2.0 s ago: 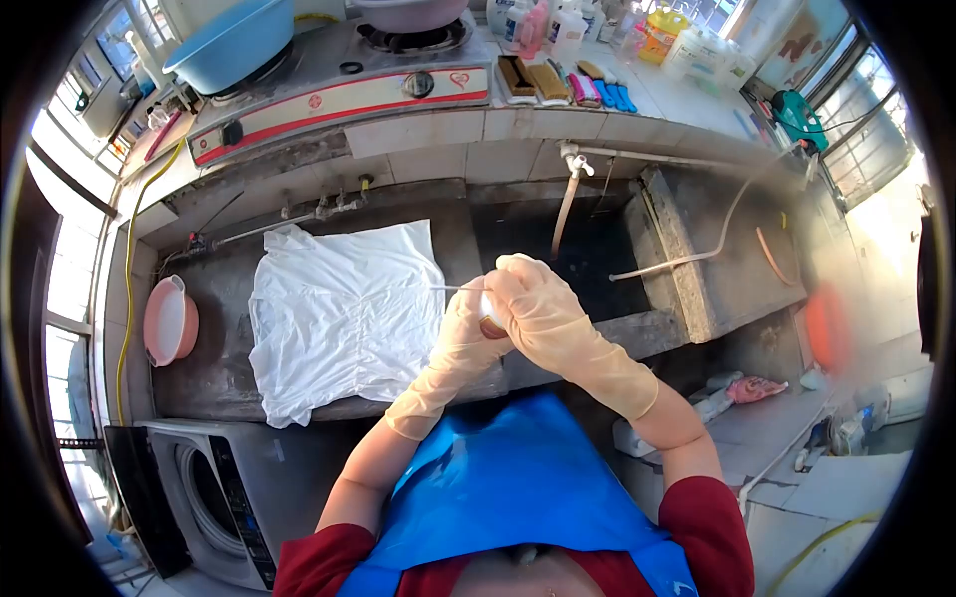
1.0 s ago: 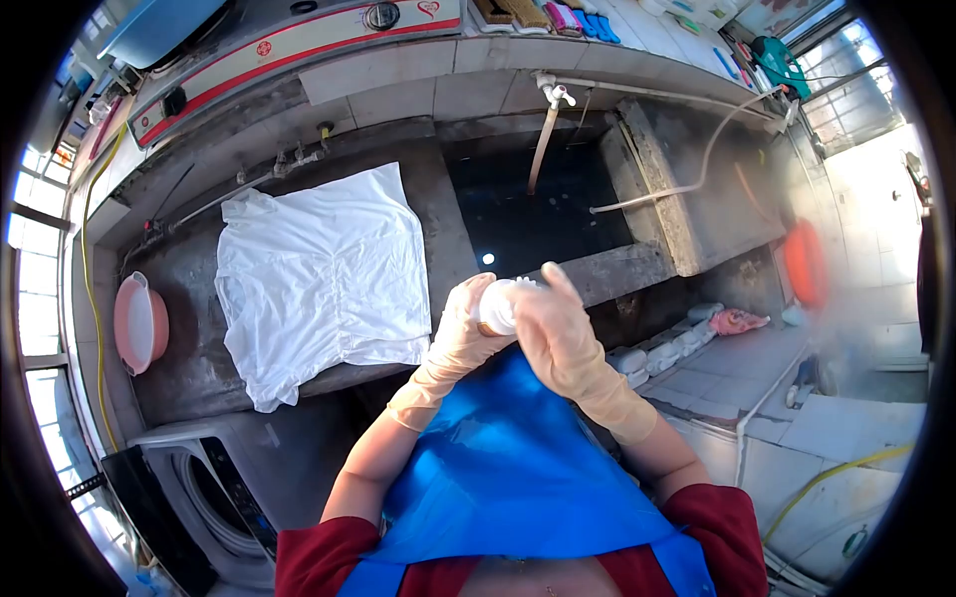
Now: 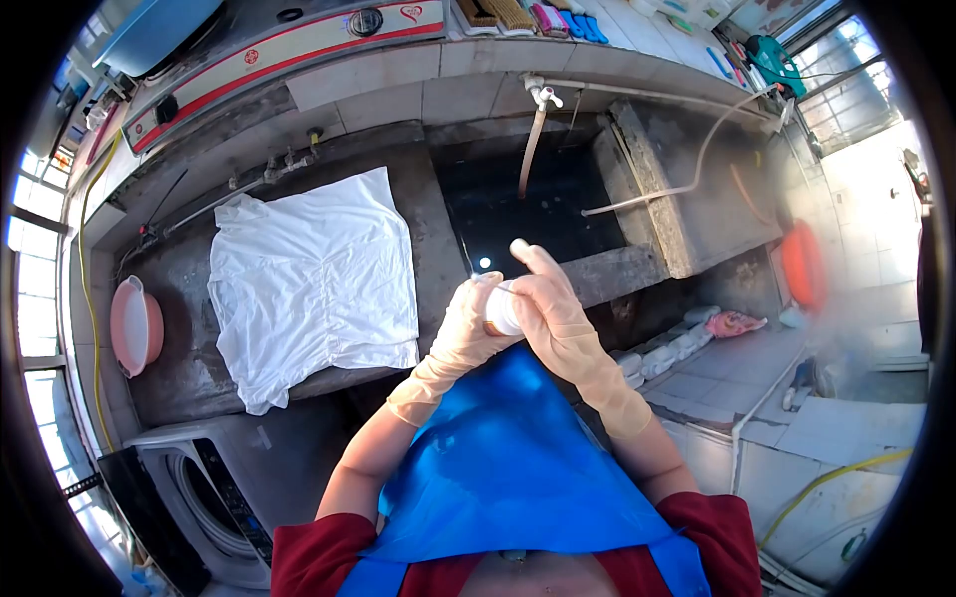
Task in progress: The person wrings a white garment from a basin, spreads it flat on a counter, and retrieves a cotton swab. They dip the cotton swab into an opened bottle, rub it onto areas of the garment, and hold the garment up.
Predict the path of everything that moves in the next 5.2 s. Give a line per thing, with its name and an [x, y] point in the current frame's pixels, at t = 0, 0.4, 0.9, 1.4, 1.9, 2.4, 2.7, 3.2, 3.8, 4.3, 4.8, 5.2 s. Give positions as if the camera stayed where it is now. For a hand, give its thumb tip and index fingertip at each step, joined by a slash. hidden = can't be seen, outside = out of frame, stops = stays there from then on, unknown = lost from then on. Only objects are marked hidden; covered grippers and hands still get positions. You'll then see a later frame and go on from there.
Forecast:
white bottle with red label: [499, 310] [502, 321] [454, 337] [469, 327] [513, 309] [493, 326] [482, 328] [500, 319] [558, 300] stops
white ridged bottle cap: [515, 306] [544, 297] [523, 301] stops
cotton swab: [508, 290] [498, 323] [498, 285] [503, 300] [566, 289] [527, 335] [526, 331] [525, 326] [602, 312] [612, 309] [559, 275] [456, 276]
left hand: [523, 331]/[503, 277] [520, 350]/[501, 294] [486, 364]/[446, 308] [501, 349]/[457, 304] [526, 334]/[512, 274] [493, 340]/[499, 292] [490, 346]/[489, 298] [505, 340]/[505, 287] [559, 326]/[557, 278] [553, 313]/[561, 271] [479, 315]/[487, 297] [382, 345]/[387, 329]
right hand: [512, 308]/[513, 289] [538, 320]/[529, 308] [510, 294]/[508, 288] [513, 308]/[516, 304] [589, 303]/[592, 287] [532, 335]/[544, 320] [516, 337]/[528, 310] [541, 340]/[551, 312] [610, 332]/[610, 334] [615, 323]/[611, 327] [553, 294]/[551, 289] [452, 292]/[451, 289]

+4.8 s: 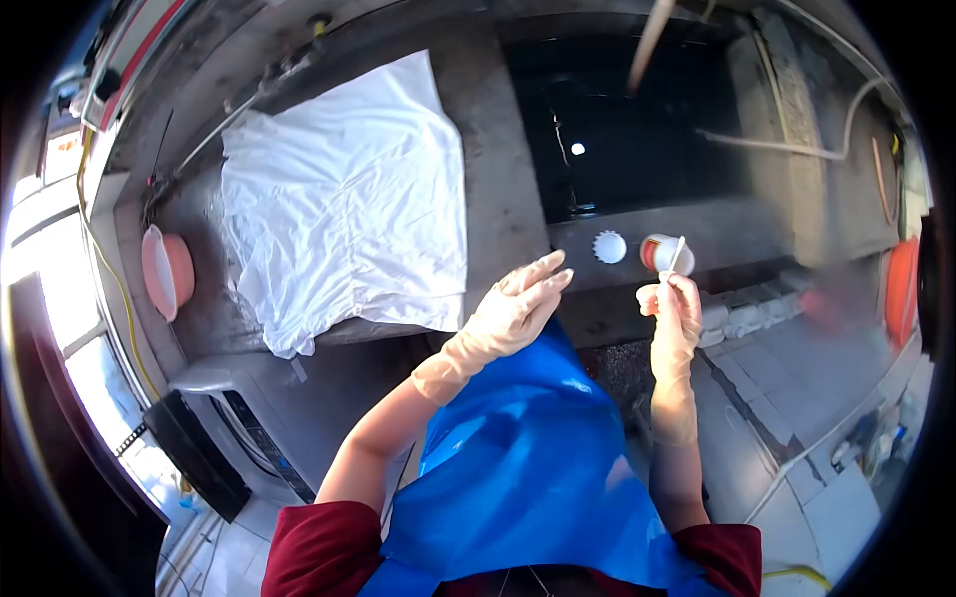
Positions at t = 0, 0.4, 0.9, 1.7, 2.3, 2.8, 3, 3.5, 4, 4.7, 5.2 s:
cotton swab: [675, 257] [522, 223] [511, 239] [500, 193] [463, 187] [460, 194] [462, 194] [463, 189] [460, 195] [464, 188] [456, 189]
left hand: [545, 296]/[560, 276] [413, 307]/[417, 290] [457, 294]/[449, 249] [477, 262]/[469, 223] [476, 275]/[476, 246] [478, 278]/[476, 247] [478, 278]/[476, 248] [479, 279]/[476, 248] [478, 281]/[477, 251] [477, 281]/[477, 250] [439, 249]/[437, 214]
right hand: [659, 285]/[657, 275] [513, 246]/[512, 240] [498, 264]/[498, 257] [499, 219]/[499, 208] [476, 209]/[473, 198] [475, 213]/[473, 202] [478, 213]/[475, 200] [476, 211]/[474, 199] [475, 213]/[471, 202] [476, 210]/[473, 197] [475, 206]/[467, 192]

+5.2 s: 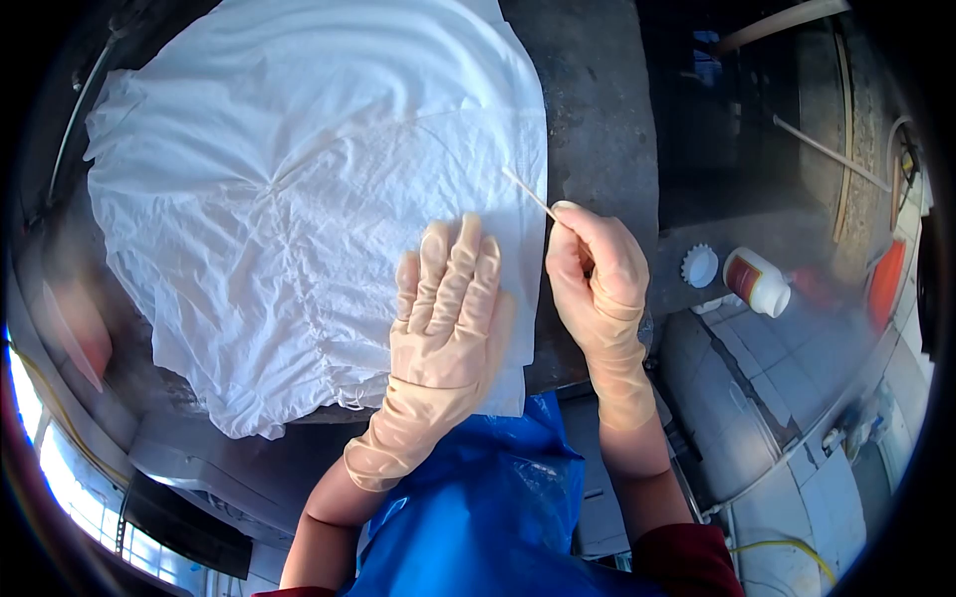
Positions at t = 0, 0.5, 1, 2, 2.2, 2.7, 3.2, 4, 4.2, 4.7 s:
cotton swab: [529, 193] [519, 194] [507, 204] hidden hidden hidden hidden hidden hidden [554, 184]
left hand: [490, 304]/[494, 246] [486, 306]/[488, 248] [490, 312]/[493, 254] [452, 209]/[448, 78] [450, 207]/[446, 75] unknown
right hand: [563, 226]/[568, 211] [542, 235]/[544, 217] [543, 236]/[546, 217] [521, 218]/[523, 205] [519, 221]/[521, 208] [512, 219]/[514, 210] [512, 228]/[515, 221] [510, 220]/[516, 218] [507, 216]/[513, 213] [568, 216]/[575, 196]

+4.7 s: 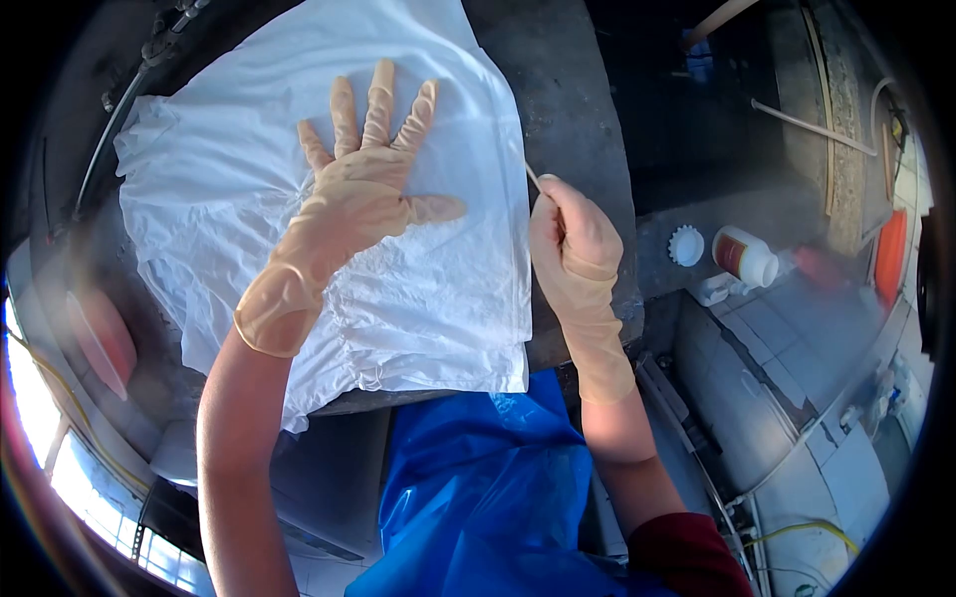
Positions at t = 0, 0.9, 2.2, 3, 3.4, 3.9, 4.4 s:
cotton swab: [532, 176] [528, 198] [554, 184] [533, 173] [560, 162] [509, 183] [507, 180]
right hand: [547, 203]/[548, 183] [536, 221]/[532, 202] [565, 224]/[566, 212] [549, 202]/[555, 195] [570, 190]/[576, 186] [524, 208]/[529, 198] [525, 201]/[526, 192]

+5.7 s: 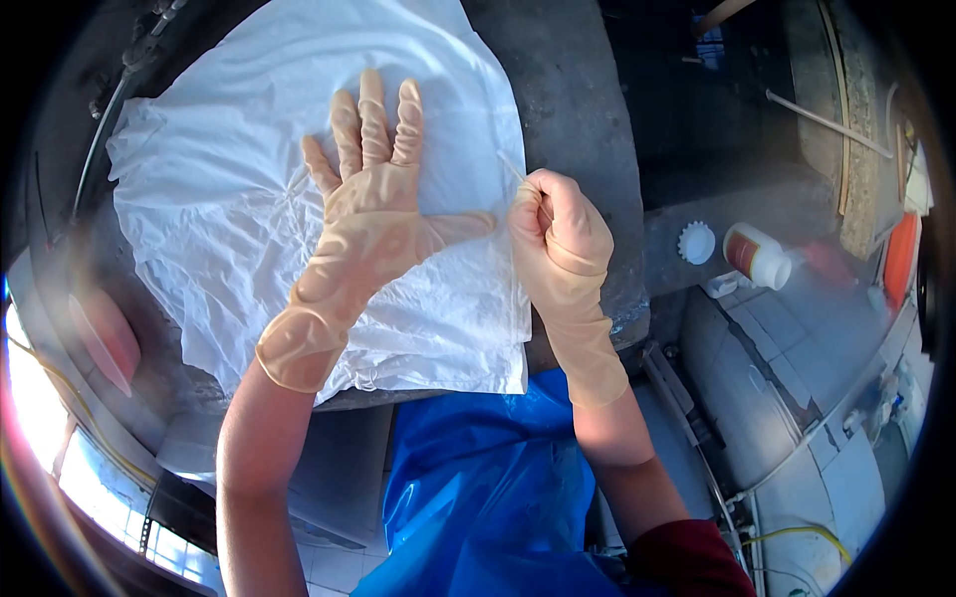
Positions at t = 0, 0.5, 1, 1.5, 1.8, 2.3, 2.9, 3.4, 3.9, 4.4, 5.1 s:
cotton swab: [514, 172] [502, 185] [641, 213] [606, 203] [566, 124] outside outside outside hidden [675, 189] [541, 378]
white garment: [321, 209] [321, 209] [321, 209] [321, 209] [319, 218] [335, 220] [330, 223] [335, 220] [340, 217] [334, 198] [334, 198]
right hand: [513, 204]/[522, 193] [520, 205]/[525, 195] [632, 231]/[612, 232] [575, 212]/[576, 245] [526, 120]/[509, 155] [462, 40]/[555, 70] [406, 37]/[507, 81] [386, 47]/[450, 80] outside/[521, 30] [600, 176]/[631, 216] [506, 386]/[543, 407]

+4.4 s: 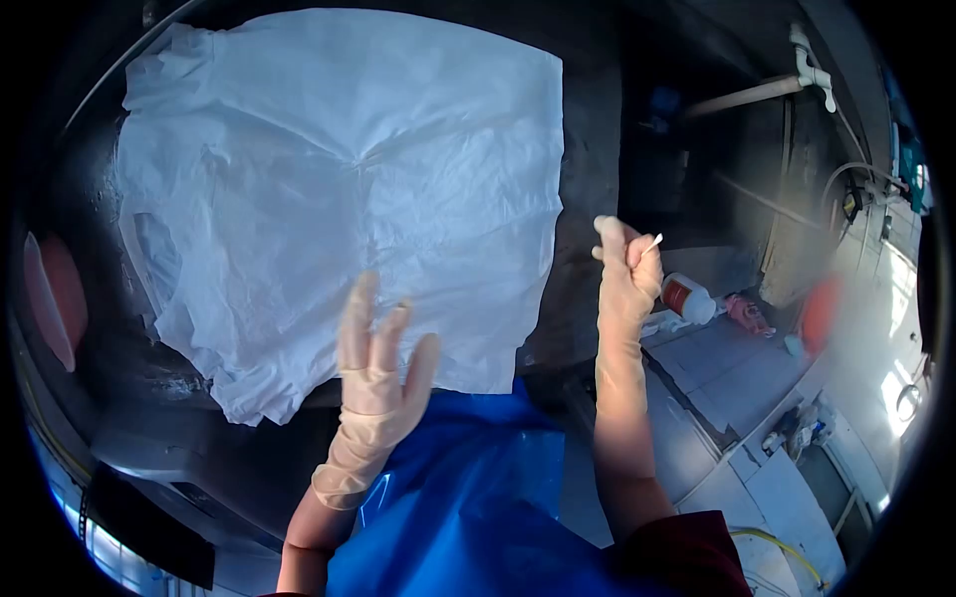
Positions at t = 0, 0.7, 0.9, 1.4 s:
cotton swab: [653, 245] [545, 370] [392, 334] [114, 229]
white garment: [347, 201] [347, 201] [347, 201] [341, 174]
left hand: [413, 344]/[397, 306] [243, 370]/[220, 373] [241, 384]/[229, 384] [246, 393]/[231, 393]
right hand: [605, 229]/[620, 259] [517, 376]/[544, 394] [385, 308]/[429, 322] [118, 206]/[109, 211]

